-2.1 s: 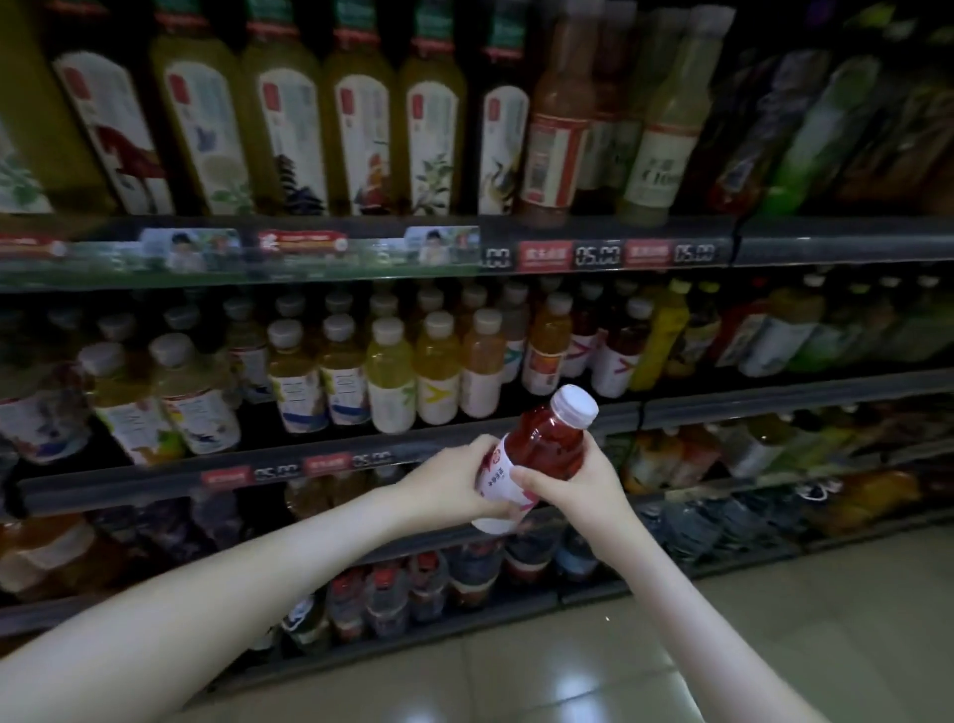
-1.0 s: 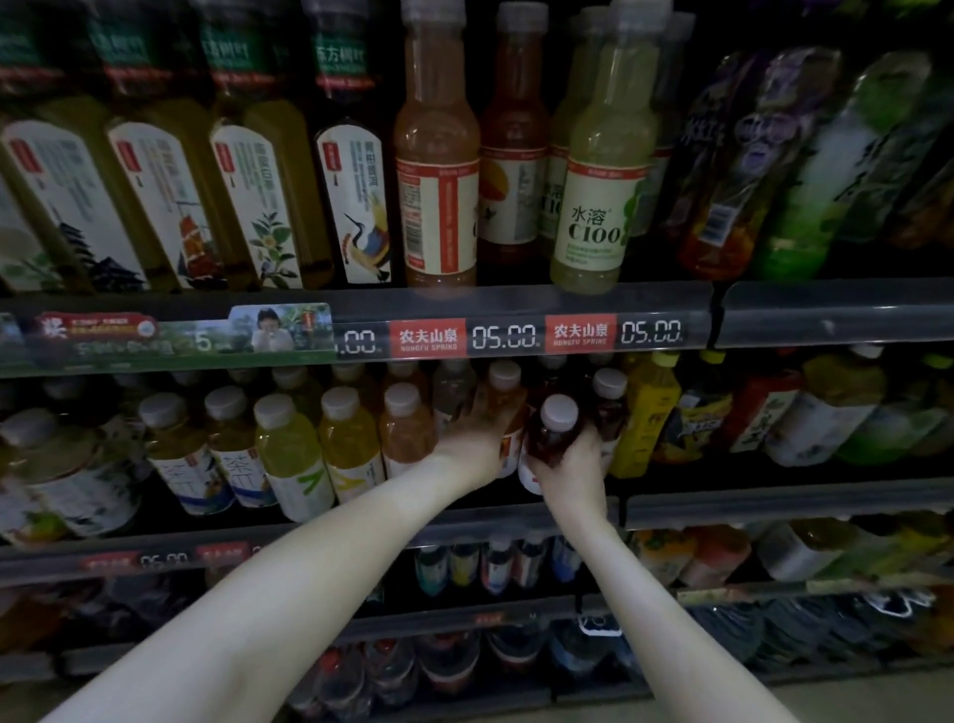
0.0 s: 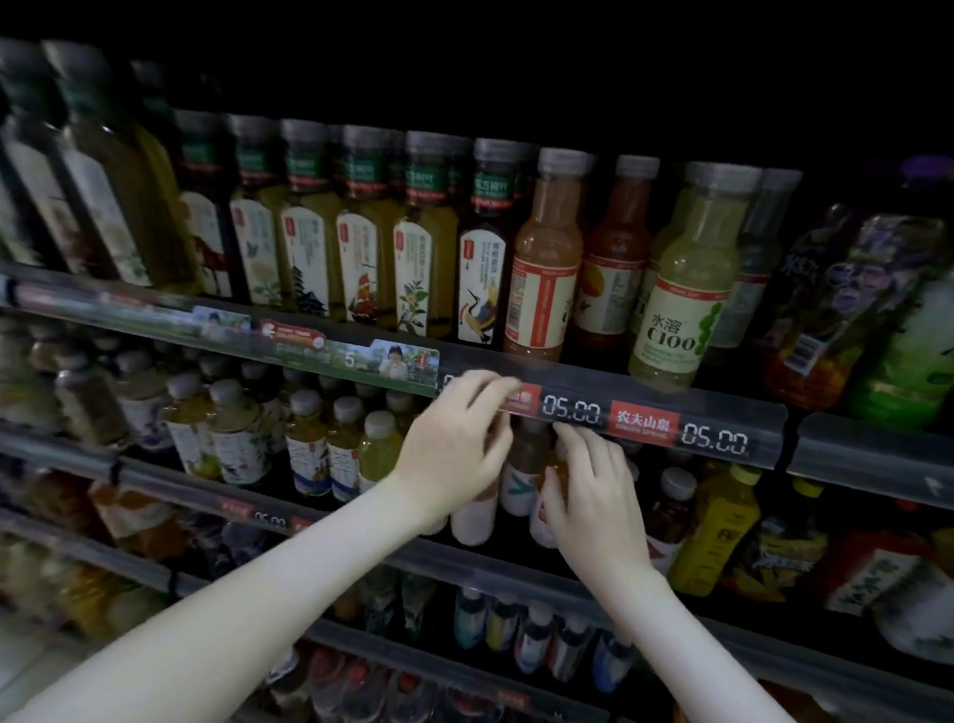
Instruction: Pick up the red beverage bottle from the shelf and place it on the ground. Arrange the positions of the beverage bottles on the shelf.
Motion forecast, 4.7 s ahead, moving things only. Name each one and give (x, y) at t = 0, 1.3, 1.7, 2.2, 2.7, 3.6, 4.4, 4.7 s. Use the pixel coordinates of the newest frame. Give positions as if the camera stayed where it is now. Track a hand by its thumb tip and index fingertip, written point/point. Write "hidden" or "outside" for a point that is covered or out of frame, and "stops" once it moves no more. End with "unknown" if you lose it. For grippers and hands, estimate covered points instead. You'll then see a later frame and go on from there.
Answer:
large amber tea bottle with white label: (921, 611) (921, 611) (921, 611) (921, 611) (921, 611) outside outside outside
left hand: (505, 411)/(513, 382) (231, 586)/(237, 546) (252, 588)/(258, 550) (337, 654)/(352, 614) outside/(586, 710) outside outside outside
right hand: (553, 475)/(560, 426) (268, 602)/(306, 562) (271, 600)/(304, 563) (352, 646)/(376, 612) outside outside outside outside

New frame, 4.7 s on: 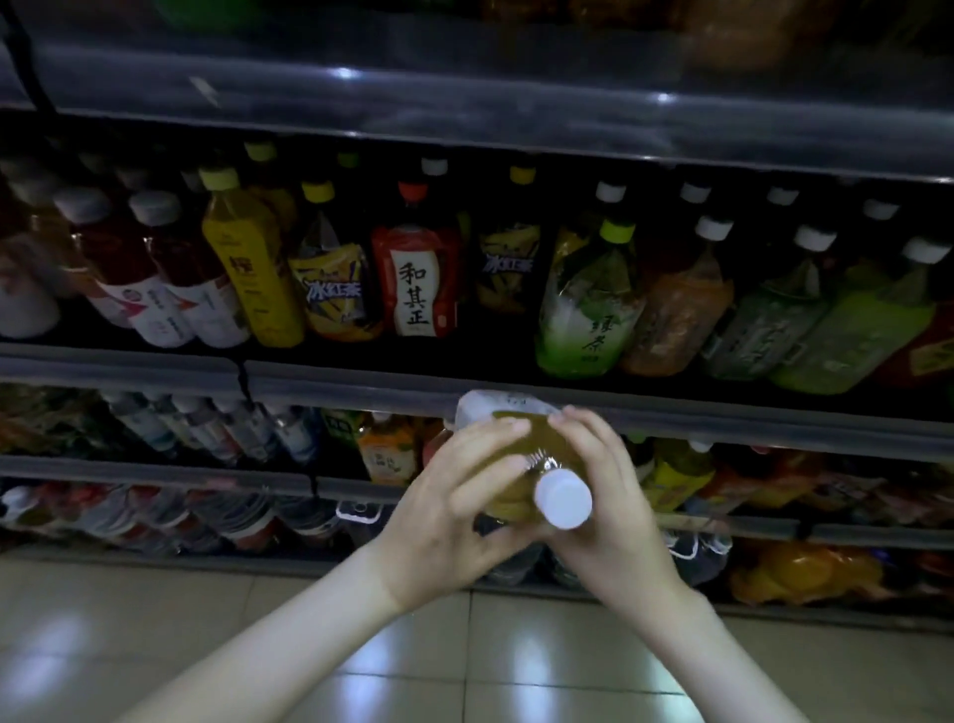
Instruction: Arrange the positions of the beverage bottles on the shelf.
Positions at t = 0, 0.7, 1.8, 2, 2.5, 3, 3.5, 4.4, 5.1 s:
large amber tea bottle with white label: (519, 455) (505, 489) (510, 452) stops
peach drink bottle with pink label: (438, 443) (438, 443) (438, 443) (449, 446) (433, 479) (460, 511) (554, 452) (473, 395) (291, 456)
green tea bottle with green cap: (590, 303) (590, 303) (590, 303) (590, 303) (590, 303) (590, 303) (590, 303) (591, 327) (455, 399)
left hand: (550, 507)/(537, 446) (437, 505)/(468, 464) (460, 466)/(451, 436) (456, 462)/(431, 424) (428, 506)/(432, 465) (469, 553)/(459, 467) (589, 461)/(532, 381) (494, 381)/(440, 354) (299, 447)/(270, 422)
right hand: (532, 503)/(547, 415) (496, 514)/(509, 468) (505, 472)/(532, 430) (487, 487)/(517, 441) (437, 499)/(423, 468) (454, 520)/(453, 493) (660, 382)/(698, 327) (602, 279)/(624, 262) (435, 314)/(456, 326)

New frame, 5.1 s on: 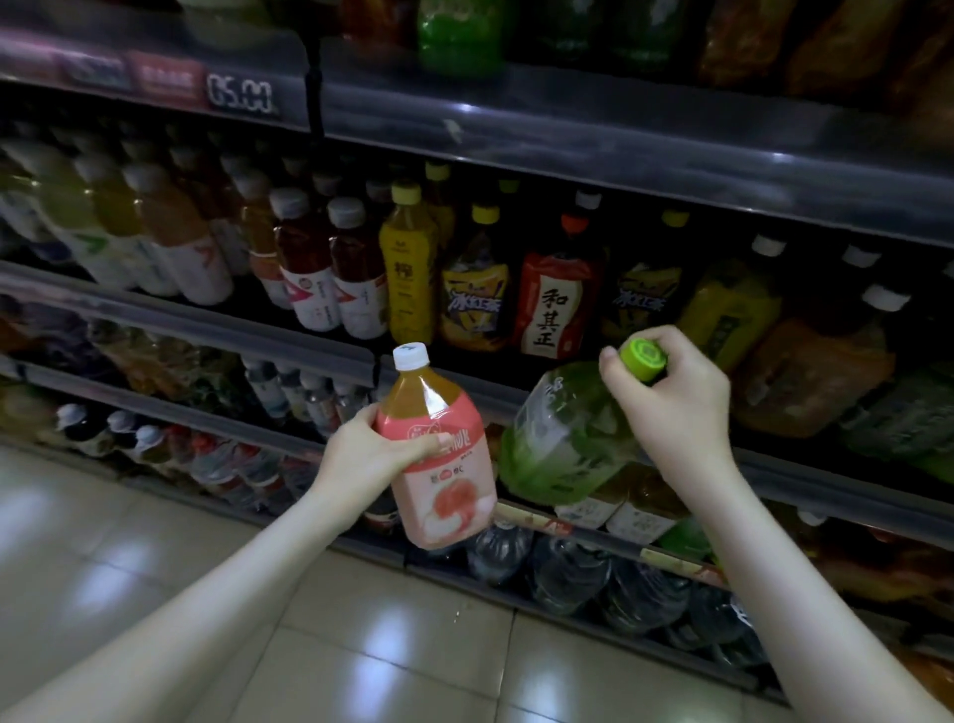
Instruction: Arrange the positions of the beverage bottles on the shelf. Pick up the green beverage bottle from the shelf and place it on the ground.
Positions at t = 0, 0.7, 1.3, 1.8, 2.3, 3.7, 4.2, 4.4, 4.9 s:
peach drink bottle with pink label: (434, 452) (288, 529) (320, 575) (396, 680) (382, 701) hidden hidden hidden hidden
green tea bottle with green cap: (578, 425) (434, 491) (444, 583) (450, 682) (449, 685) hidden hidden hidden hidden
orange-brown tea bottle with white cap: (817, 368) hidden hidden hidden hidden (822, 368) (837, 388) (843, 392) (827, 355)
left hand: (452, 447)/(415, 416) (304, 524)/(277, 498) (340, 590)/(313, 527) (405, 700)/(382, 667) (392, 715)/(366, 666) (875, 391)/(915, 310) (878, 427)/(891, 373) (873, 420)/(913, 355) (886, 424)/(898, 350)
right hand: (603, 347)/(619, 361) (420, 462)/(434, 469) (414, 559)/(433, 558) (436, 681)/(443, 672) (434, 684)/(451, 646) outside outside (948, 397)/outside outside

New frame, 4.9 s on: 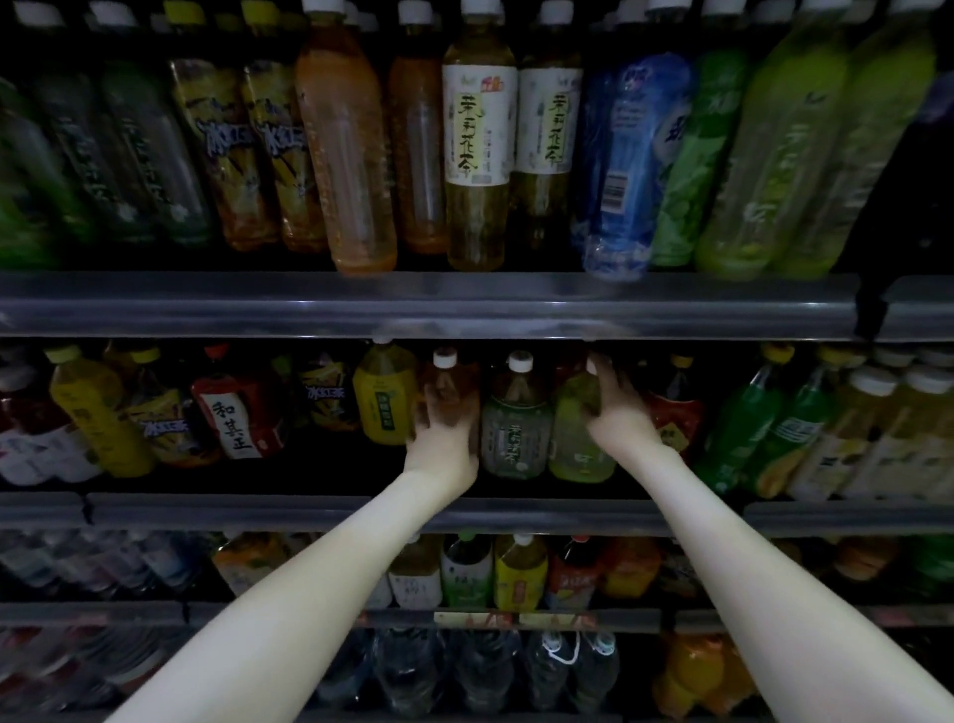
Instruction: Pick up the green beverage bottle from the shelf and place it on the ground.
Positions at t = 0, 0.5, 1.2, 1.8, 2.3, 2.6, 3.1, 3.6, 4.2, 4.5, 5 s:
light green bottle with white cap: (583, 420) (589, 439) (500, 468) (292, 456) (296, 447) (297, 447) (274, 434) (268, 426) (285, 407) stops
red herbal tea bottle with red cap: (236, 407) (236, 407) (236, 407) (235, 401) (231, 420) (230, 444) (89, 447) (48, 482) (179, 603) (275, 606) (306, 588)
left hand: (471, 450)/(472, 393) (530, 472)/(546, 410) (510, 525)/(477, 417) (225, 430)/(220, 368) (217, 459)/(196, 420) (213, 474)/(205, 407) (80, 473)/(58, 408) (38, 487)/(26, 430) (178, 623)/(174, 569) (275, 625)/(269, 579) (305, 610)/(301, 564)
right hand: (584, 404)/(594, 352) (573, 404)/(589, 393) (496, 410)/(507, 410) (295, 393)/(305, 405) (283, 385)/(298, 399) (270, 384)/(288, 394) (215, 381)/(244, 380) (207, 436)/(216, 352) (194, 641)/(222, 552) (271, 642)/(289, 574) (304, 619)/(328, 565)

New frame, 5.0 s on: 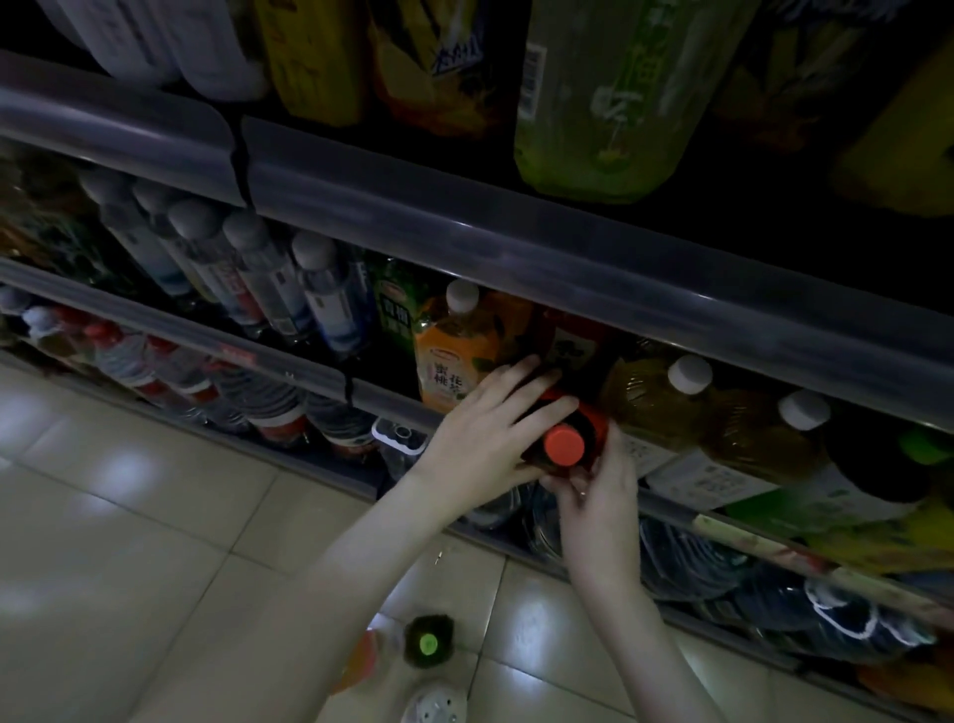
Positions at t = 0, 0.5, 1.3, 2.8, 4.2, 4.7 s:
red herbal tea bottle with red cap: (568, 434) (543, 381) (534, 391) (549, 396) stops
iced tea bottle with yellow cap: (437, 63) (437, 63) (437, 63) (425, 16) outside outside
left hand: (552, 462)/(568, 393) (479, 375)/(450, 306) (477, 379)/(436, 284) (360, 97)/outside unknown
right hand: (547, 474)/(601, 408) (541, 414)/(598, 340) (528, 434)/(540, 331) outside unknown

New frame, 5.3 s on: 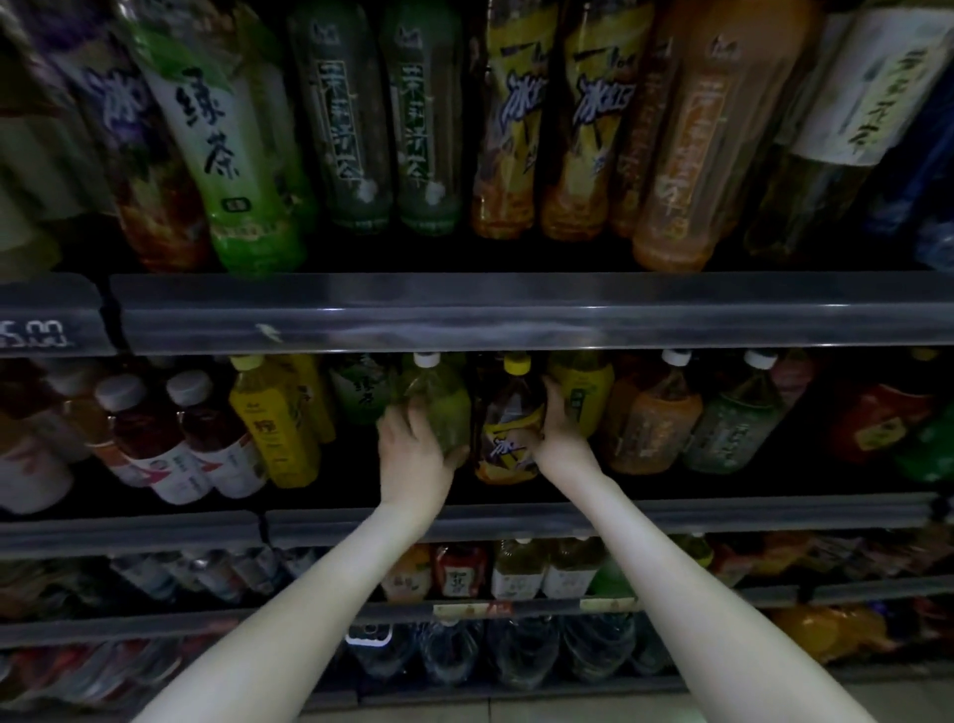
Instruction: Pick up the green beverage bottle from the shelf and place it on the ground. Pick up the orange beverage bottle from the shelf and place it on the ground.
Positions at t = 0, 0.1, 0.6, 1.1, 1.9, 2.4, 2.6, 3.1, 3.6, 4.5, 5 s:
green tea bottle with green cap: outside outside outside outside outside outside outside (309, 479) (353, 440) (345, 416) hidden
left hand: (465, 461)/(419, 405) (468, 441)/(394, 387) (457, 477)/(407, 418) outside outside outside outside/(353, 655) (324, 526)/(272, 420) (353, 484)/(310, 408) (328, 492)/(312, 427) outside
right hand: (514, 428)/(542, 370) (513, 421)/(539, 367) (500, 462)/(541, 406) outside outside outside outside/(372, 665) (338, 517)/(340, 420) (362, 481)/(379, 416) (376, 466)/(328, 396) outside

